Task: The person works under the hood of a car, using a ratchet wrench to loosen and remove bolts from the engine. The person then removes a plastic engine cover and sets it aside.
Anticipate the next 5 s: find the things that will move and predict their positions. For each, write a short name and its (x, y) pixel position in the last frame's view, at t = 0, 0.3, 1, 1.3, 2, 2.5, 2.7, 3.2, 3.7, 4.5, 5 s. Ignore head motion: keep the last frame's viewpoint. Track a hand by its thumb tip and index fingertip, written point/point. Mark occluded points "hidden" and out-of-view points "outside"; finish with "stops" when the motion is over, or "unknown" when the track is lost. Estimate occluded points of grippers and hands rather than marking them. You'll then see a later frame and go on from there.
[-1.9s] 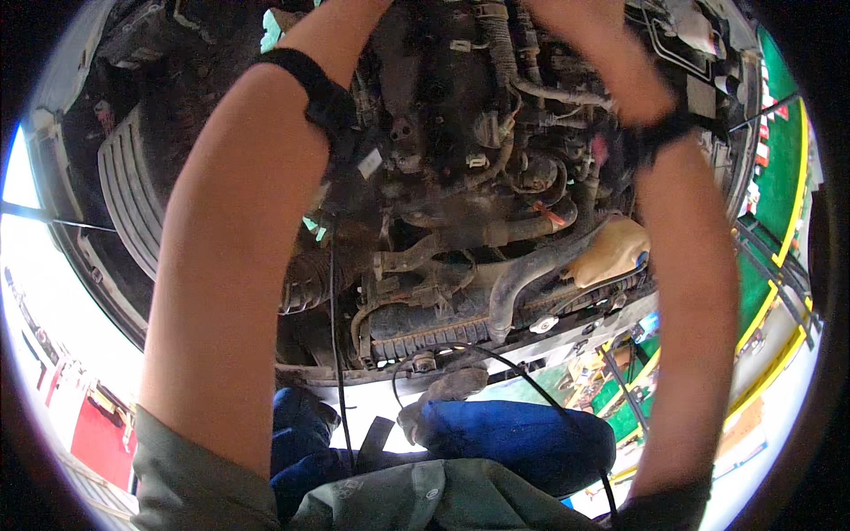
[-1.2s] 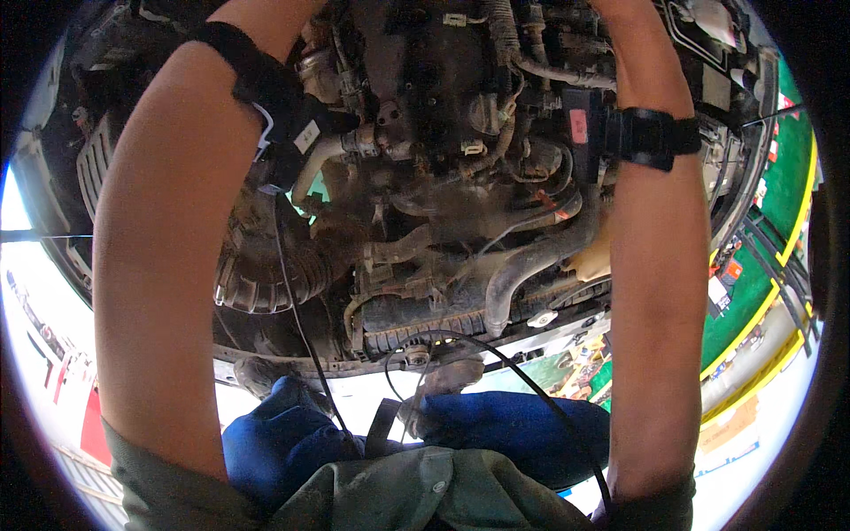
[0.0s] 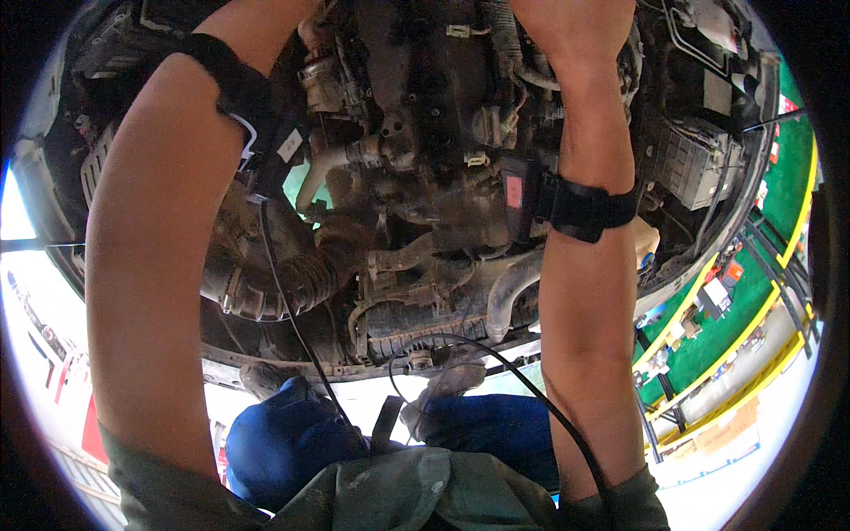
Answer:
left hand: outside outside outside outside outside outside outside outside outside (150, 158)/(145, 145) (151, 153)/(145, 143)
right hand: outside/(556, 2) outside outside outside outside outside outside outside outside outside unknown

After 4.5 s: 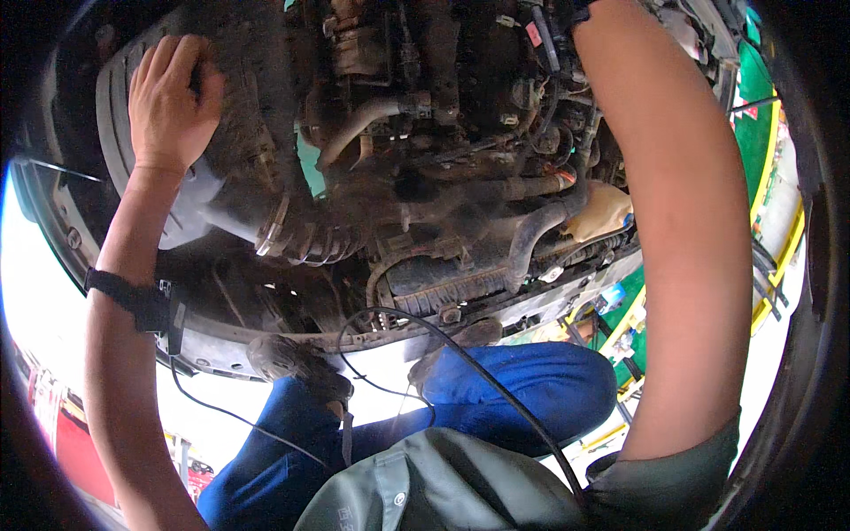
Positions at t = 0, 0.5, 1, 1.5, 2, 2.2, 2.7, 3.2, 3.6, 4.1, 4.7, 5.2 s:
ratchet wrench with long socket extension: hidden hidden hidden hidden hidden (461, 10) (472, 41) (507, 36) (538, 32) (519, 15) (484, 9) (481, 17)
left hand: (203, 63)/(203, 47) (204, 59)/(201, 46) (201, 57)/(199, 37) (200, 56)/(199, 45) (190, 60)/(189, 44) (185, 61)/(187, 43) (189, 60)/(188, 44) (190, 63)/(190, 46) (185, 66)/(183, 48) outside outside outside
right hand: outside outside outside outside outside (482, 16)/outside (472, 86)/(496, 51) (551, 33)/(559, 23) (542, 39)/(562, 65) (524, 29)/(545, 38) (514, 37)/(530, 46) (520, 37)/(534, 53)

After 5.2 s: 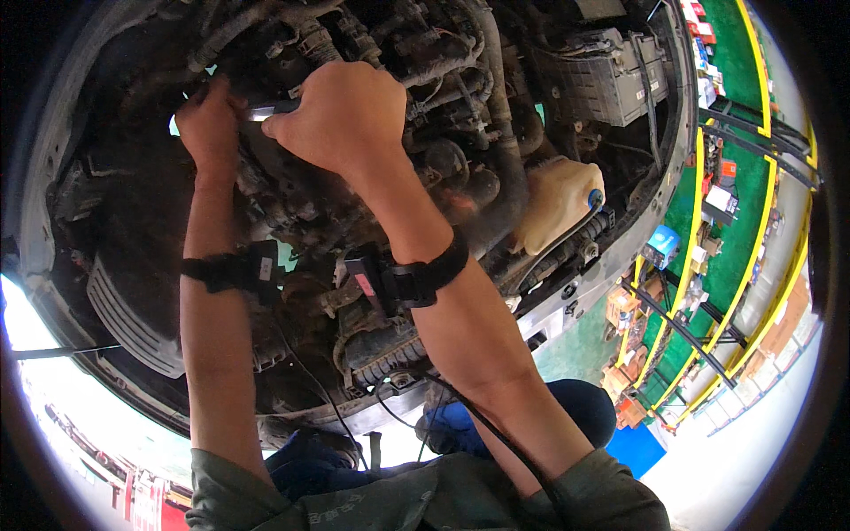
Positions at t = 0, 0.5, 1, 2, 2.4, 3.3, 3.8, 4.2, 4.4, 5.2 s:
ratchet wrench with long socket extension: (270, 112) (267, 112) (251, 101) (268, 99) (270, 92) (341, 78) (314, 76) (327, 75) (328, 75) (319, 73)
left hand: (224, 83)/(231, 92) (221, 77)/(231, 89) (219, 76)/(219, 85) (124, 239)/(103, 229) (133, 249)/(116, 239) (138, 251)/(130, 244) (147, 262)/(137, 254) stops
right hand: (279, 125)/(314, 119) (277, 125)/(311, 118) (278, 114)/(308, 99) (283, 100)/(336, 85) (287, 105)/(343, 83) (304, 96)/(353, 43) (348, 79)/(365, 67) (348, 78)/(362, 62) (348, 76)/(358, 60) (341, 67)/(356, 52)

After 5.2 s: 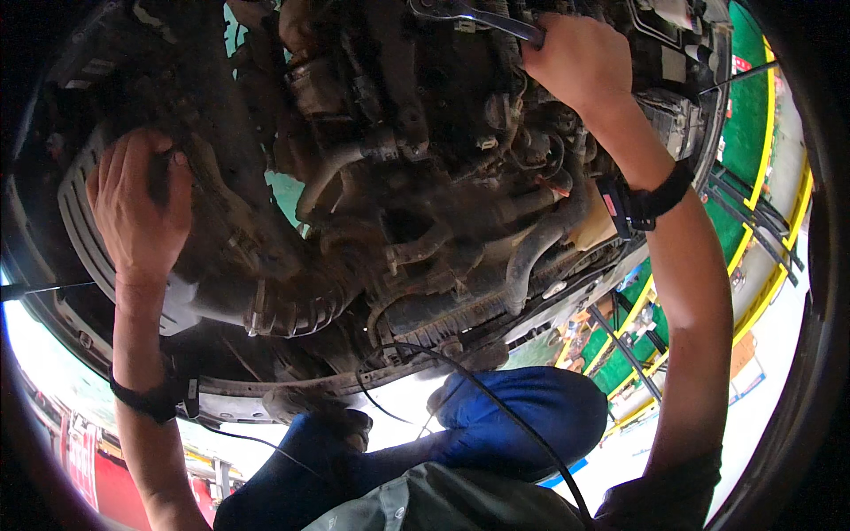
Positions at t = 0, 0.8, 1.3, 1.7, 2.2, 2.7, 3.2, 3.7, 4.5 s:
ratchet wrench with long socket extension: (498, 23) hidden hidden hidden hidden hidden (453, 57) (539, 78) (501, 121)
left hand: (169, 160)/(160, 140) (182, 139)/(165, 131) (184, 131)/(170, 124) (184, 129)/(171, 122) (183, 125)/(168, 112) (181, 126)/(167, 114) (182, 138)/(166, 153) (177, 135)/(163, 147) (458, 54)/(432, 51)
right hand: (531, 33)/(543, 27) (499, 24)/(517, 2) outside outside (551, 45)/(624, 85) (484, 80)/(514, 69) (453, 82)/(469, 46) (533, 109)/(560, 89) (484, 161)/(505, 177)

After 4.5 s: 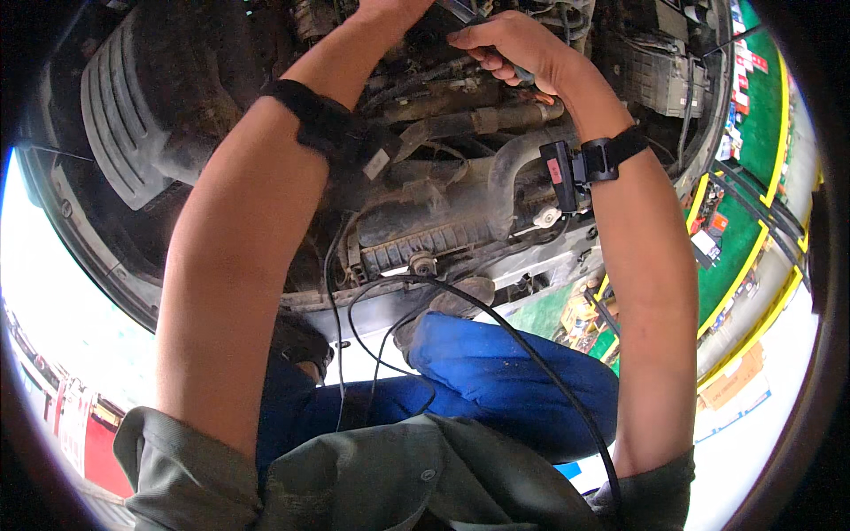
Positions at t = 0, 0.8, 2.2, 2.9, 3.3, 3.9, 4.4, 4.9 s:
ratchet wrench with long socket extension: (467, 16) (458, 24) (557, 65) (508, 49) (492, 44) (481, 31) (478, 58) (474, 61)
left hand: outside outside outside outside/(415, 9) (442, 4)/(422, 12) outside/(427, 13) (445, 4)/(431, 22) (445, 11)/(425, 25)
right hand: (447, 43)/(473, 64) (452, 45)/(467, 53) (547, 95)/(576, 122) (541, 56)/(566, 24) (502, 76)/(525, 59) (500, 57)/(528, 47) (491, 84)/(514, 91) (491, 85)/(506, 86)

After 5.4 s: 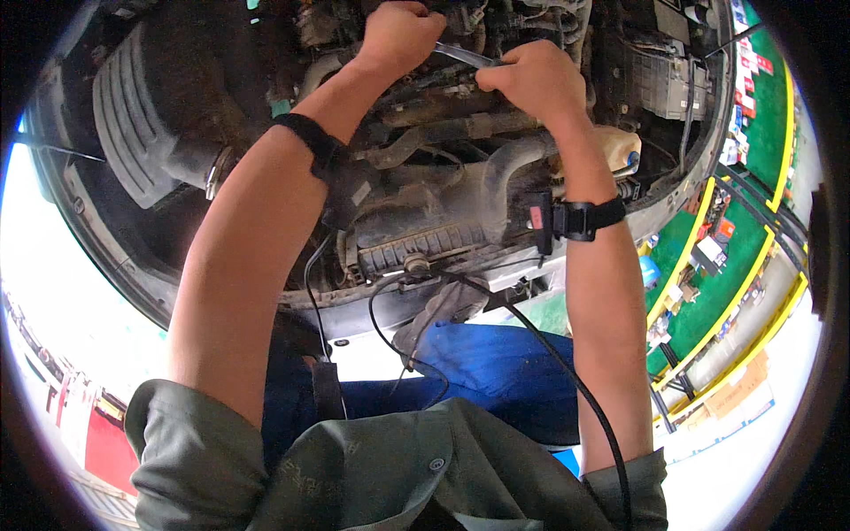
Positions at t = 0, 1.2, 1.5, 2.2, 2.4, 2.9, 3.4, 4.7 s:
ratchet wrench with long socket extension: (471, 58) (422, 21) outside (272, 61) (194, 114) (151, 179) (161, 131) outside
left hand: (437, 20)/(419, 28) (127, 252)/(143, 239) (138, 239)/(154, 222) (179, 241)/(185, 227) (203, 248)/(208, 224) (263, 250)/(265, 243) (216, 242)/(221, 234) (156, 68)/(147, 74)
right hand: (483, 84)/(501, 83) (436, 3)/(454, 20) outside outside (245, 59)/(246, 75) (151, 164)/(153, 178) (189, 99)/(182, 108) outside

